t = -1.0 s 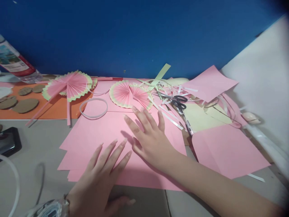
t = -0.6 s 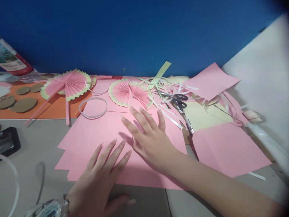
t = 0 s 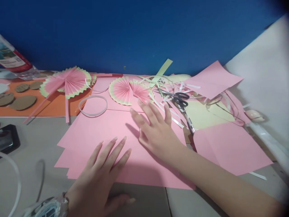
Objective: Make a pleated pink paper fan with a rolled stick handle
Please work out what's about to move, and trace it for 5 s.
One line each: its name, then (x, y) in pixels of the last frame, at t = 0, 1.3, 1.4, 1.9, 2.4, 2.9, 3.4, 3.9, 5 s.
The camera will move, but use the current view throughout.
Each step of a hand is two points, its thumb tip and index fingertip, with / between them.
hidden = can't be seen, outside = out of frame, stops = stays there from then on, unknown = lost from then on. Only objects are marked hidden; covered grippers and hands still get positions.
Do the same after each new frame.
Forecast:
right hand: (141, 129)/(128, 110) (141, 130)/(128, 113) (143, 129)/(131, 111) (142, 130)/(129, 111) (140, 129)/(129, 111) (141, 127)/(133, 107) (139, 132)/(127, 113) (139, 129)/(127, 113) (152, 119)/(144, 102)

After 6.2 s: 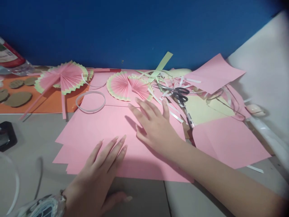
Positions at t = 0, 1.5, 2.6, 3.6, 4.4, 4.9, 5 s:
narrow folded pink paper strip: (132, 138) hidden (132, 138) (136, 142) (136, 146) (137, 154) (137, 154)
large pink paper sheet: (125, 139) (125, 139) (125, 139) (123, 140) (120, 140) stops
left hand: (129, 190)/(129, 147) (129, 189)/(129, 148) (129, 198)/(129, 149) (125, 186)/(131, 149) (128, 195)/(136, 156) (129, 197)/(139, 160) (129, 200)/(139, 160)
right hand: (137, 126)/(126, 107) (129, 135)/(116, 120) (139, 132)/(125, 116) (144, 126)/(134, 111) (139, 135)/(125, 118) (134, 133)/(124, 118) (132, 134)/(122, 119)

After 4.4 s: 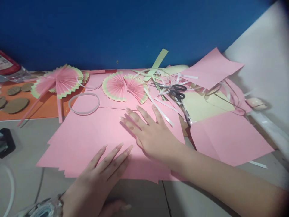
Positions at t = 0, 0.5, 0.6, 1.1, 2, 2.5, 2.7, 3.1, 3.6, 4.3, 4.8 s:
narrow folded pink paper strip: (134, 146) (134, 154) (135, 154) (133, 152) (124, 148) (122, 150) (121, 145) (129, 125) (129, 127) (119, 134) (119, 135)
left hand: (127, 196)/(134, 157) (128, 198)/(136, 160) (129, 201)/(137, 161) (128, 198)/(137, 161) (114, 167)/(120, 149) (113, 163)/(113, 154) (107, 156)/(110, 157) (98, 147)/(91, 122) (103, 153)/(109, 132) (116, 163)/(114, 134) (115, 164)/(111, 135)
right hand: (136, 135)/(121, 119) (131, 134)/(120, 119) (129, 135)/(118, 120) (138, 119)/(133, 105) (133, 135)/(128, 125) (129, 143)/(136, 140) (130, 141)/(134, 140) (132, 129)/(129, 119) (133, 129)/(129, 118) (128, 150)/(120, 133) (129, 153)/(129, 129)

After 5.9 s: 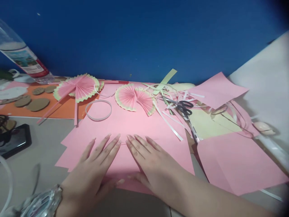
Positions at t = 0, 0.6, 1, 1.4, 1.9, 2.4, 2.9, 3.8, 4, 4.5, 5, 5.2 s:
narrow folded pink paper strip: (124, 143) (124, 147) (124, 147) (126, 147) (124, 149) (130, 147) (124, 142) (123, 140) (123, 140) (125, 141) stops
left hand: (118, 175)/(122, 145) (117, 169)/(121, 143) (109, 154)/(107, 152) (107, 152)/(107, 151) (107, 155)/(120, 150) (123, 180)/(128, 149) (118, 173)/(124, 146) (117, 172)/(120, 142) (117, 174)/(120, 143) (120, 179)/(124, 145) (119, 177)/(124, 145) (119, 176)/(125, 146)
right hand: (131, 171)/(127, 144) (133, 156)/(130, 143) (136, 148)/(139, 148) (135, 149)/(139, 150) (138, 148)/(130, 145) (135, 146)/(139, 144) (137, 148)/(129, 140) (130, 163)/(125, 139) (130, 162)/(126, 138) (132, 159)/(127, 141) (132, 157)/(126, 143) (132, 157)/(125, 144)

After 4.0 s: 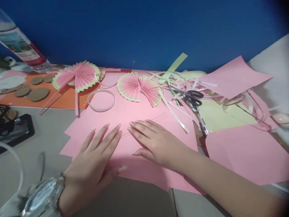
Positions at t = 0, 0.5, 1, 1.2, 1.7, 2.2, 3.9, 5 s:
narrow folded pink paper strip: (126, 131) (128, 132) (129, 132) (129, 133) (127, 135) (127, 135) (135, 133) (128, 134)
left hand: (121, 163)/(123, 133) (123, 168)/(127, 136) (123, 167)/(128, 136) (123, 166)/(128, 137) (121, 165)/(127, 138) (121, 165)/(127, 137) (122, 163)/(127, 137) (124, 170)/(127, 137)
right hand: (134, 152)/(129, 129) (135, 150)/(130, 132) (136, 148)/(129, 134) stops

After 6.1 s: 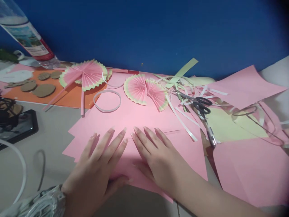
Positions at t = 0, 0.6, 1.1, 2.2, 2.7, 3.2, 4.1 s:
narrow folded pink paper strip: (131, 137) (132, 137) (133, 136) (146, 133) (153, 135) (156, 134) (153, 135)
left hand: (130, 175)/(129, 140) (133, 178)/(131, 138) (135, 179)/(132, 138) (152, 173)/(147, 135) (150, 173)/(146, 135) (149, 172)/(146, 135) (130, 172)/(136, 139)
right hand: (137, 158)/(133, 136) (134, 160)/(132, 135) (138, 157)/(136, 133) (150, 153)/(148, 131) (163, 147)/(165, 128) (173, 144)/(173, 126) (177, 145)/(174, 128)

